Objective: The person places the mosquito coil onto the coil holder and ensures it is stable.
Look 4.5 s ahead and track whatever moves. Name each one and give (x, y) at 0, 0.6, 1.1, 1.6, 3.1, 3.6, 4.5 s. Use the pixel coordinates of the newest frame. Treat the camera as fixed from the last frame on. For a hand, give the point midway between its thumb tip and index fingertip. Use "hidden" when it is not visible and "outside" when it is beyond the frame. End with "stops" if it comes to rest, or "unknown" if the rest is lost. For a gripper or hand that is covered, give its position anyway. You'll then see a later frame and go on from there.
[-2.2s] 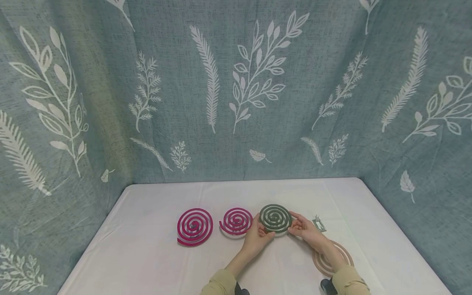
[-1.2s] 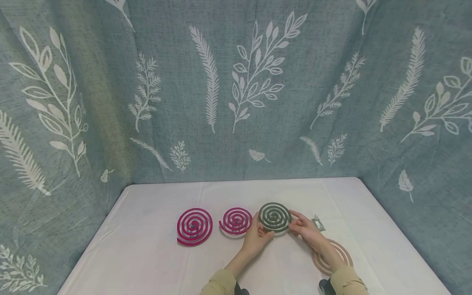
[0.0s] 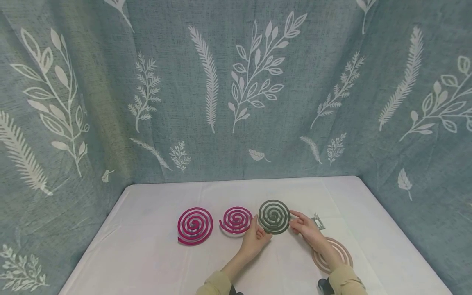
tan mosquito coil: (332, 256) (332, 256) (332, 256) (332, 256) (323, 257) stops
left hand: (254, 221) (255, 225) (267, 234) (285, 247) (298, 255) (298, 257) (297, 253)
right hand: (279, 213) (281, 214) (286, 220) (313, 230) (329, 251) (324, 254) (321, 253)

